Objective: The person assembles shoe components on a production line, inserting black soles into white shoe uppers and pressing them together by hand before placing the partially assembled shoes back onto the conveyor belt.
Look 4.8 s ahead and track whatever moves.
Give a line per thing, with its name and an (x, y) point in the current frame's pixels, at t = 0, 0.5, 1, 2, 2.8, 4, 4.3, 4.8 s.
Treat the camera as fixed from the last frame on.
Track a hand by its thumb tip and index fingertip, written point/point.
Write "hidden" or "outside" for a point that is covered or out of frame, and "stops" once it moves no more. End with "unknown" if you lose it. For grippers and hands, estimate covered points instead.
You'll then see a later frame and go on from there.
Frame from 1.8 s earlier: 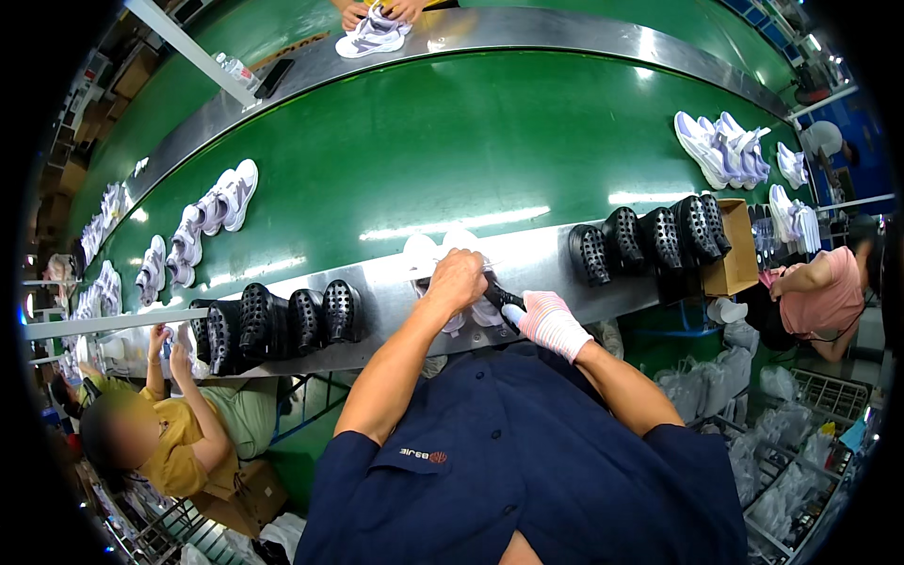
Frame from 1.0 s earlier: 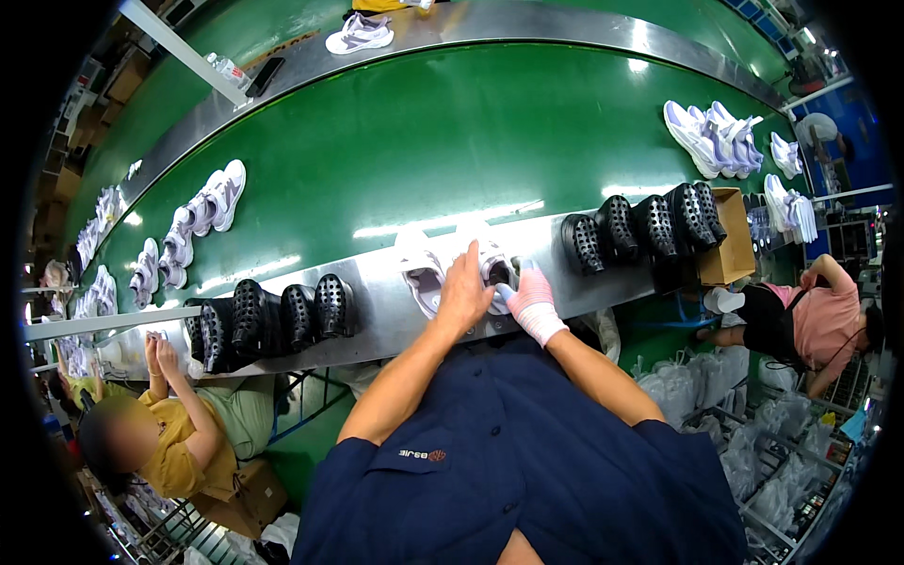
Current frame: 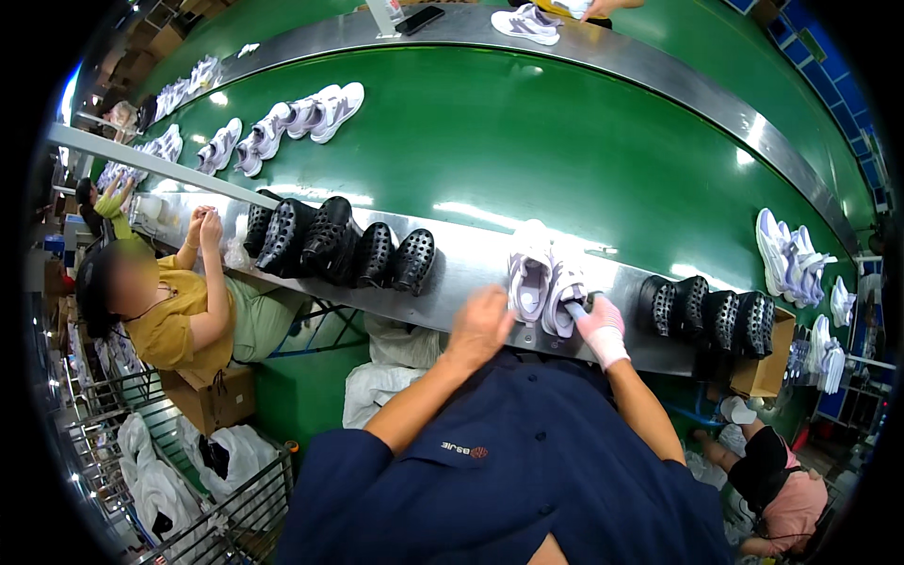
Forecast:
small white and lilac sneaker (left foot): (530, 271) (530, 271) (530, 271) (519, 256) (518, 271) (490, 177) (470, 157) (536, 29)
small white and lilac sneaker (right foot): (565, 290) (563, 284) (570, 287) (570, 287) (570, 287) (535, 193) (528, 172) (522, 173)
black perforated shoe insert: (572, 297) (572, 297) (572, 297) hidden hidden (534, 192) (533, 173) hidden
black perforated shoe insert: (412, 260) (421, 248) (513, 320) hidden (520, 279) (494, 183) (477, 155) hidden
left hand: (513, 315)/(506, 302) (424, 285)/(404, 268) (534, 282)/(539, 276) (528, 273)/(532, 265) (506, 289)/(494, 254) (522, 237)/(517, 220) (517, 230)/(520, 206) (530, 314)/(537, 289)
right hand: (573, 305)/(589, 303) (551, 309)/(557, 303) (521, 322)/(509, 312) (531, 301)/(535, 294) (525, 291)/(535, 288) (566, 310)/(570, 308) (626, 274)/(628, 275) (767, 276)/(768, 282)

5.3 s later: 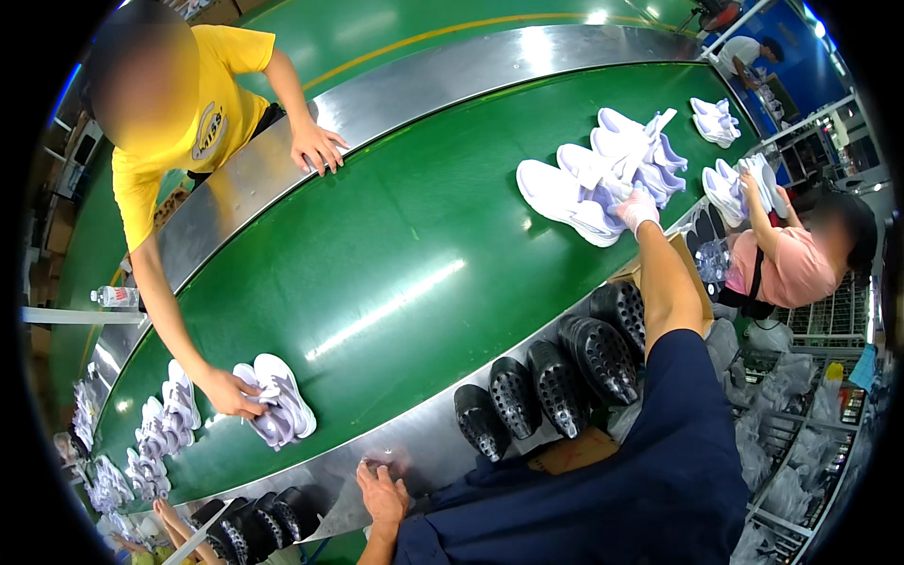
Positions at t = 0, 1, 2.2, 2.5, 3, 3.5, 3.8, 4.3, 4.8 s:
white and lilac strap sneaker (left foot): (564, 202) (334, 377) (350, 480) (348, 497) (326, 491) (326, 491) (326, 491) (326, 491) (333, 473)
white and lilac strap sneaker (right foot): (597, 181) (388, 380) (371, 468) (371, 468) (371, 468) (360, 448) (380, 439) (392, 422) (394, 421)
black perforated shoe insert: (633, 313) (633, 313) (633, 307) (669, 324) (423, 538) (416, 486) (415, 439) (418, 423) (407, 430)
left hand: (400, 483)/(385, 467) (350, 458)/(324, 437) (310, 503)/(303, 493) (339, 511)/(325, 496) (398, 526)/(384, 502) (381, 459)/(376, 453) (394, 450)/(382, 436) (398, 449)/(365, 427) (388, 496)/(368, 484)
right hand: (614, 209)/(635, 186) (360, 374)/(371, 359) (640, 336)/(660, 322) (662, 370)/(687, 352) (444, 550)/(459, 526) (433, 498)/(458, 484) (425, 460)/(423, 438) (419, 436)/(431, 424) (406, 438)/(420, 422)

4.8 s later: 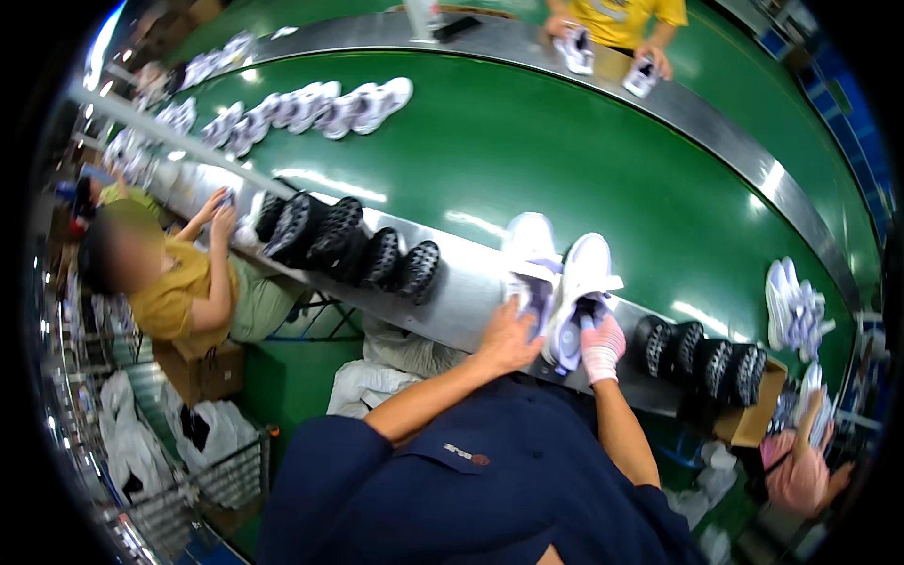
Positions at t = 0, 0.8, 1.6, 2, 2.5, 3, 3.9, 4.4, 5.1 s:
black perforated shoe insert: (274, 215) (277, 211) (218, 231) (517, 275) (511, 330) (547, 327) (542, 309) (540, 300) (532, 294)
left hand: (537, 338)/(531, 314) (278, 229)/(261, 234) (234, 265)/(216, 264) (500, 338)/(486, 312) (513, 276)/(510, 272) (537, 267)/(528, 247) (533, 288)/(536, 277) (519, 306)/(511, 265) (519, 303)/(508, 278)
right hand: (583, 314)/(596, 315) (597, 341)/(598, 341) (577, 340)/(579, 336) (524, 306)/(517, 299) (516, 358)/(543, 339) (554, 347)/(573, 357) (536, 315)/(539, 309) (542, 306)/(553, 308) (549, 297)/(558, 293)

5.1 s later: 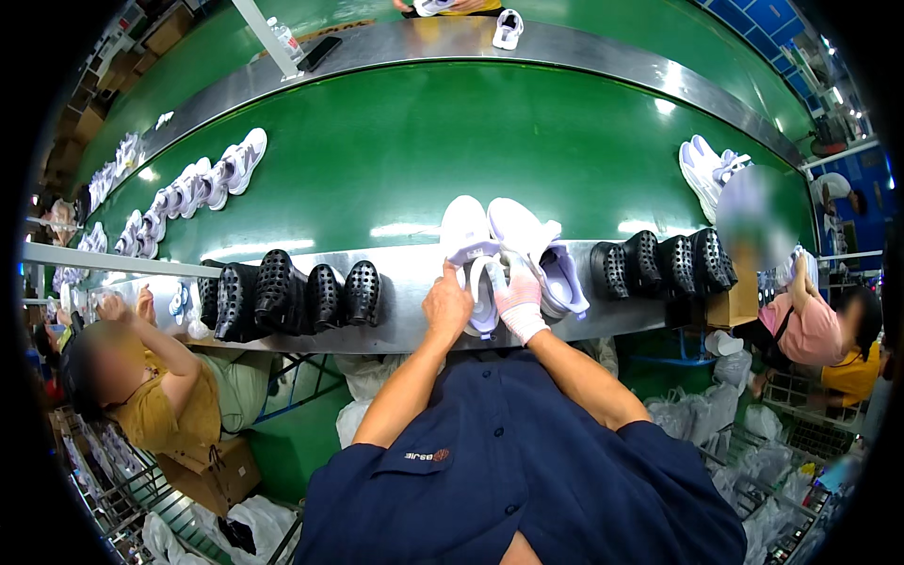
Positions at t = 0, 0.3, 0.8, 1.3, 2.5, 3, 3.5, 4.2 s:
white and lilac strap sneaker (left foot): (470, 261) (471, 263) (471, 255) (460, 234) (429, 44) stops
white and lilac strap sneaker (right foot): (538, 257) (538, 257) (539, 254) (516, 246) (466, 21) stops
white and lilac strap sneaker (left foot): (698, 177) (698, 177) (698, 177) (698, 177) (695, 181) (678, 188) (585, 154) (476, 292)
white and lilac strap sneaker (right foot): (713, 164) (713, 164) (713, 164) (713, 164) (716, 165) (705, 172) (630, 154) (516, 255)
black perforated shoe insert: hidden hidden (554, 264) (507, 241) hidden hidden hidden hidden
black perforated shoe insert: (478, 271) (474, 270) (473, 272) (464, 235) hidden hidden hidden hidden
left hand: (469, 284)/(450, 266) (469, 283)/(444, 264) (495, 341)/(504, 308) (484, 296)/(482, 283) (508, 318)/(503, 305) (517, 309)/(510, 299) (552, 229)/(535, 200) (495, 263)/(485, 246)
right hand: (494, 267)/(502, 260) (509, 257)/(509, 257) (556, 287)/(569, 280) (529, 309)/(532, 302) (721, 204)/(723, 204) (699, 188)/(704, 189) (617, 157)/(621, 162) (555, 298)/(553, 288)

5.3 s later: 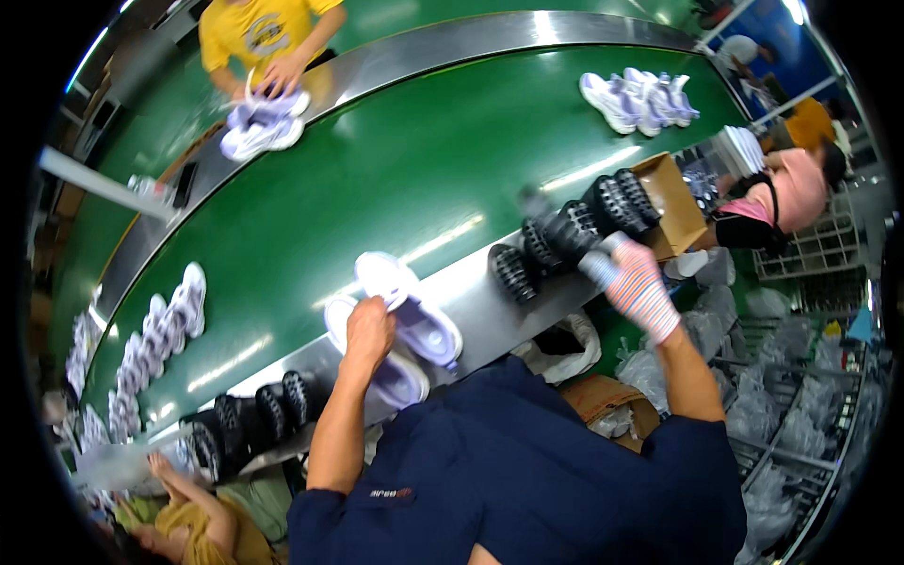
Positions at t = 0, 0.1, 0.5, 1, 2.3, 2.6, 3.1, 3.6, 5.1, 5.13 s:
white and lilac strap sneaker (left foot): (379, 356) (365, 353) (365, 353) (365, 353) (365, 353) (365, 353) (365, 353) (365, 353) (356, 345) (358, 344)
white and lilac strap sneaker (right foot): (410, 309) (407, 309) (416, 281) (429, 291) (415, 315) (417, 313) (401, 308) stops
black perforated shoe insert: (561, 230) (477, 322) (446, 300) (438, 302) hidden hidden hidden hidden (435, 304) (435, 304)
black perforated shoe insert: hidden hidden hidden (195, 449) (199, 439) (195, 459) (273, 405) (333, 418) (378, 347) (379, 346)
left hand: (386, 316)/(379, 315) (387, 313)/(380, 312) (423, 306)/(423, 291) (430, 314)/(397, 291) (212, 451)/(210, 460) (203, 470)/(199, 477) (325, 434)/(293, 435) (320, 366)/(320, 365) (385, 371)/(345, 351) (389, 371)/(347, 352)
right hand: (581, 267)/(597, 259) (513, 333)/(533, 320) (449, 321)/(460, 313) (449, 305)/(461, 292) (446, 381)/(455, 373) (441, 372)/(448, 367) (315, 397)/(313, 382) (373, 415)/(373, 374) (404, 342)/(403, 316) (402, 341)/(402, 316)

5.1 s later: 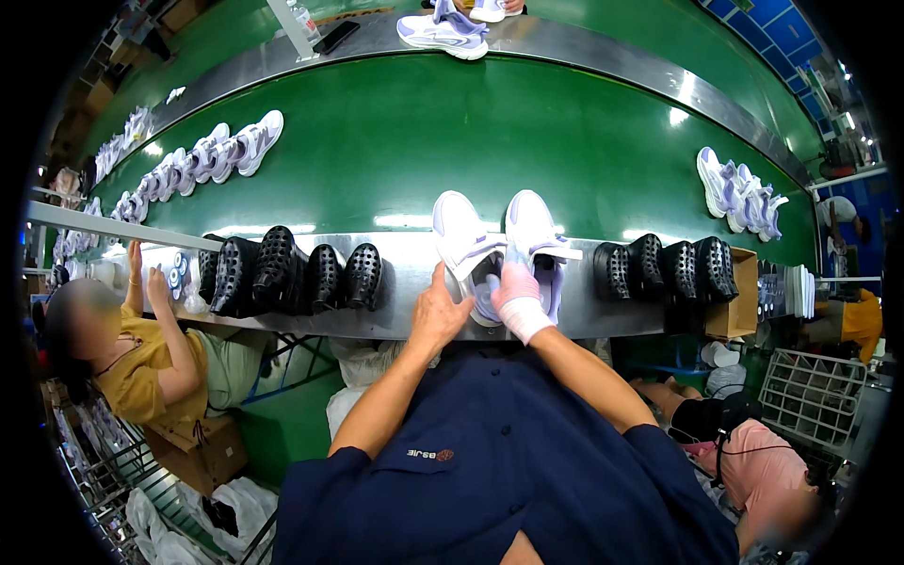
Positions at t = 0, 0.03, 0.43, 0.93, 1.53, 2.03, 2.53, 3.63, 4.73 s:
white and lilac strap sneaker (left foot): (468, 254) (468, 254) (463, 251) (465, 251) (459, 167) (440, 149) stops
white and lilac strap sneaker (right foot): (535, 251) (535, 251) (535, 251) (515, 256) (503, 182) (488, 152) stops
black perforated shoe insert: (544, 263) (544, 263) (544, 263) (514, 271) (508, 169) (501, 139) (501, 139) (501, 139) hidden
black perforated shoe insert: (484, 268) (485, 269) (482, 241) (477, 205) (471, 163) (450, 137) (450, 137) (450, 137) hidden
left hand: (468, 296)/(437, 257) (471, 298)/(438, 259) (465, 278)/(441, 250) (512, 337)/(508, 305) (493, 232)/(487, 216) (481, 302)/(486, 272) (478, 314)/(483, 279) (468, 315)/(475, 278) (470, 330)/(466, 281)
right hand: (494, 280)/(505, 258) (492, 279)/(504, 257) (483, 273)/(489, 269) (523, 287)/(536, 286) (544, 301)/(545, 293) (531, 310)/(534, 305) (518, 320)/(522, 314) (574, 284)/(572, 278) (722, 211)/(724, 212)

